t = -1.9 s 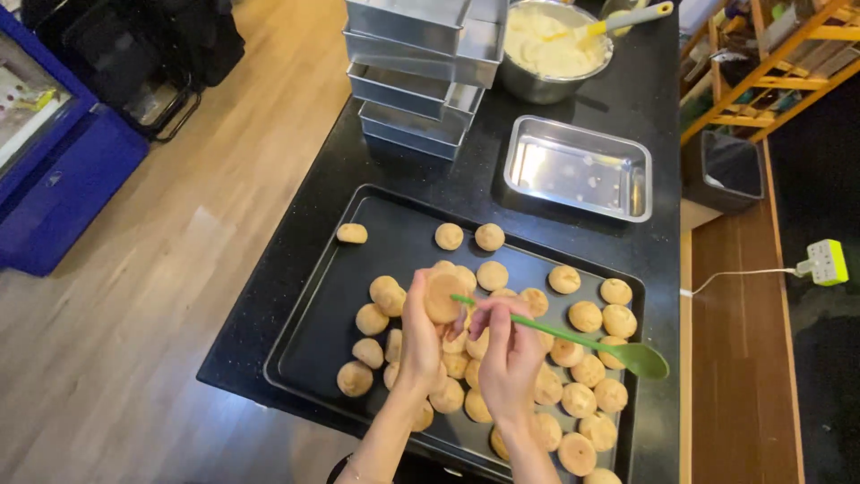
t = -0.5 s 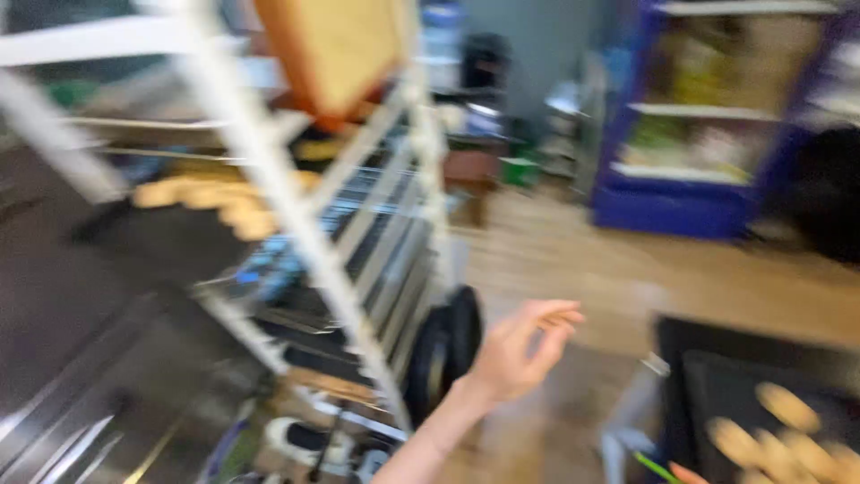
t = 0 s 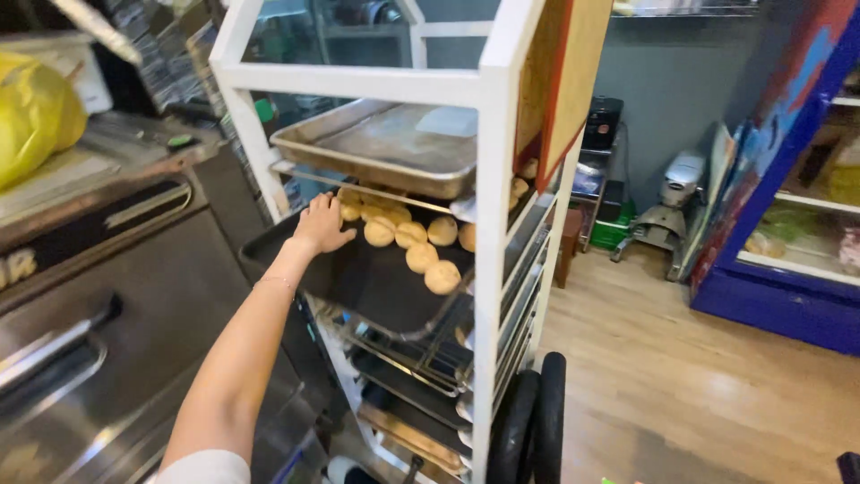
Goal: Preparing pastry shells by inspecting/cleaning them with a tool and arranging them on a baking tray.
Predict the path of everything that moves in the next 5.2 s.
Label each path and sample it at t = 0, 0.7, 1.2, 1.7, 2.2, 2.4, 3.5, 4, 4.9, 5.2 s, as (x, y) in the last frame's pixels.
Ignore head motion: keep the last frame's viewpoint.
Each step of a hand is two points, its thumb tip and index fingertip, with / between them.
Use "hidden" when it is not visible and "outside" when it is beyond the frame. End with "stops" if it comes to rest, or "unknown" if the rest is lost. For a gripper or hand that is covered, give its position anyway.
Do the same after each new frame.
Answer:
pair of pastry shells: hidden (356, 365) outside outside outside outside hidden hidden hidden hidden
pair of pastry shells: hidden hidden hidden hidden hidden hidden hidden (424, 264) outside outside
left hand: (354, 227)/(335, 198) (333, 305)/(397, 304) outside outside outside outside outside (419, 288)/(440, 246) outside outside

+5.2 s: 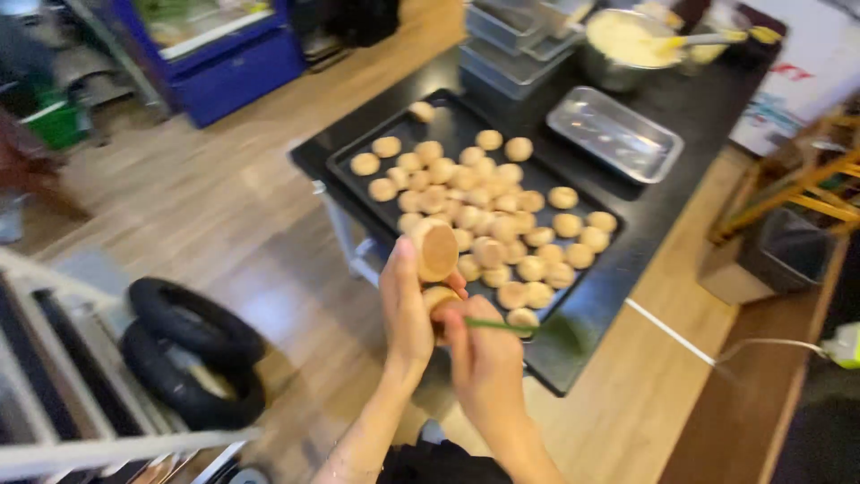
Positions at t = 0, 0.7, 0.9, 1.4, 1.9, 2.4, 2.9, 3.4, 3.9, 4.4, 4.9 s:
green plastic spoon: (517, 328) (654, 281) (571, 257) (613, 268) (530, 237) (318, 232) (123, 337) outside (600, 294) (584, 258) (577, 202)
pair of pastry shells: (435, 274) (526, 216) (489, 211) (510, 222) hidden hidden hidden hidden hidden hidden hidden
pair of pastry shells: hidden hidden hidden hidden hidden outside outside outside (506, 278) (479, 248) (494, 191)
left hand: (393, 243)/(441, 249) (511, 180)/(539, 197) (470, 176)/(502, 197) (523, 202)/(514, 216) (358, 259)/(359, 242) outside outside outside (471, 234)/(513, 254) (458, 206)/(485, 214) (503, 163)/(510, 175)
right hand: (447, 316)/(443, 318) (614, 242)/(589, 235) (535, 213)/(518, 214) (580, 254)/(554, 257) (491, 241)/(479, 250) (278, 255)/(275, 271) (80, 371)/(69, 395) outside (553, 296)/(526, 305) (536, 229)/(518, 230) (542, 198)/(523, 200)

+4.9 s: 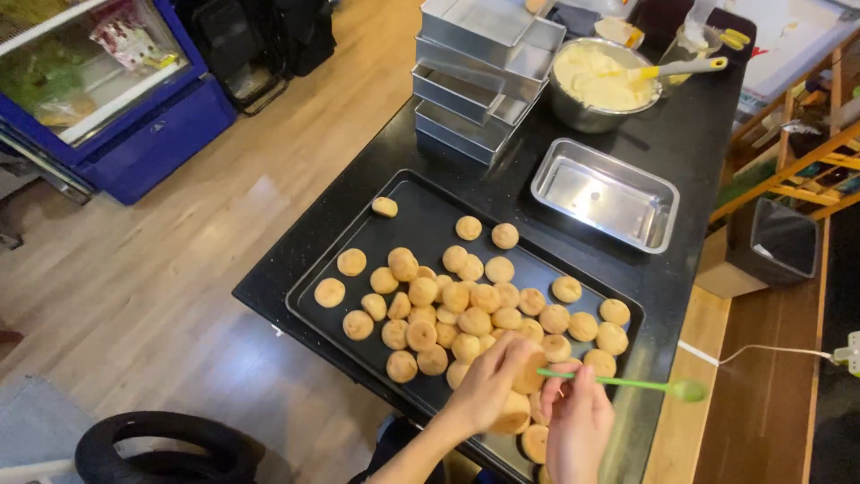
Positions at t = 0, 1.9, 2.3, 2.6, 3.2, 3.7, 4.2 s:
green plastic spoon: (623, 382) hidden outside outside outside outside outside

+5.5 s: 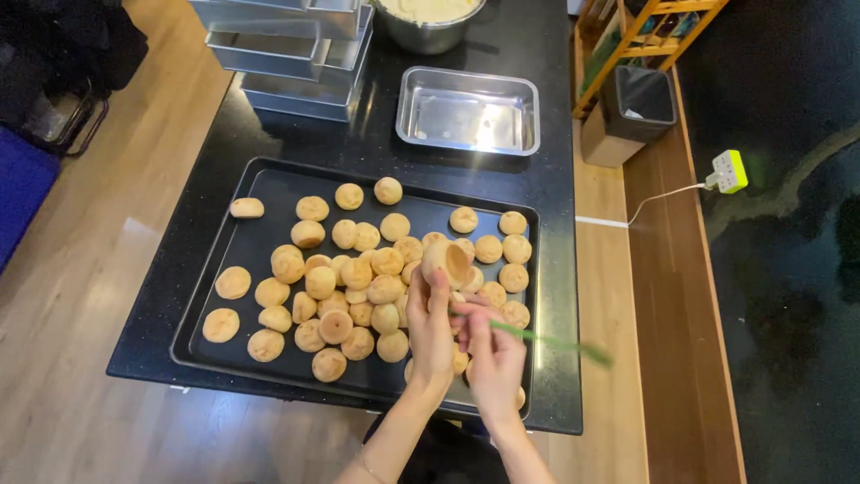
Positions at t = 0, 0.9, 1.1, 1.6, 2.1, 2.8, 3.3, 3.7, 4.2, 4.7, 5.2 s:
green plastic spoon: (540, 337) (635, 275) (593, 274) (567, 254) outside outside outside outside (572, 321) (521, 250) (469, 230)
pair of pastry shells: (447, 276) (516, 304) (531, 324) hidden hidden hidden hidden hidden hidden hidden hidden
pair of pastry shells: hidden hidden hidden hidden hidden hidden hidden outside (440, 327) (403, 242) (399, 266)
left hand: (436, 271)/(451, 264) (475, 294)/(506, 280) (497, 305)/(514, 302) (445, 286)/(406, 287) unknown
right hand: (470, 317)/(454, 309) (576, 285)/(558, 296) (550, 305)/(538, 311) (542, 258)/(526, 269) outside outside outside outside (497, 347)/(479, 355) (475, 229)/(451, 234) (416, 249)/(401, 261)

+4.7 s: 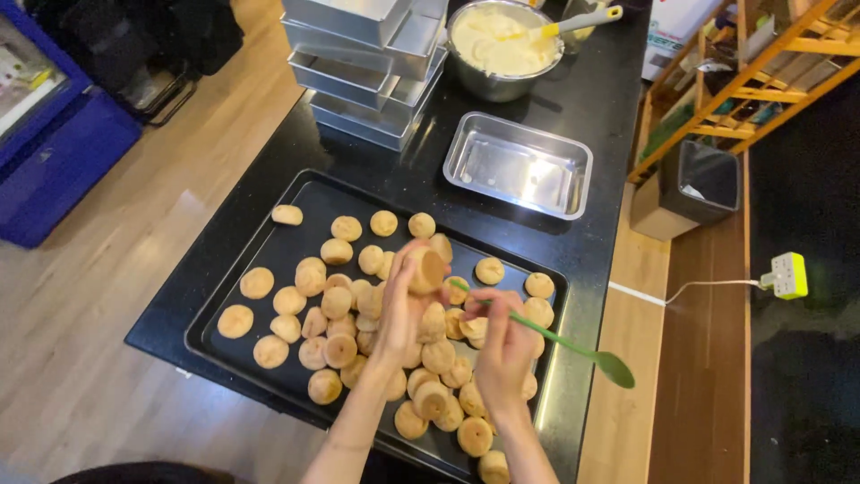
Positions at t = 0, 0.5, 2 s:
green plastic spoon: (544, 332) (497, 295) outside
pair of pastry shells: (429, 289) (419, 311) hidden
left hand: (408, 260)/(427, 254) (400, 278)/(422, 305) unknown
right hand: (502, 300)/(477, 297) (439, 301)/(423, 309) outside

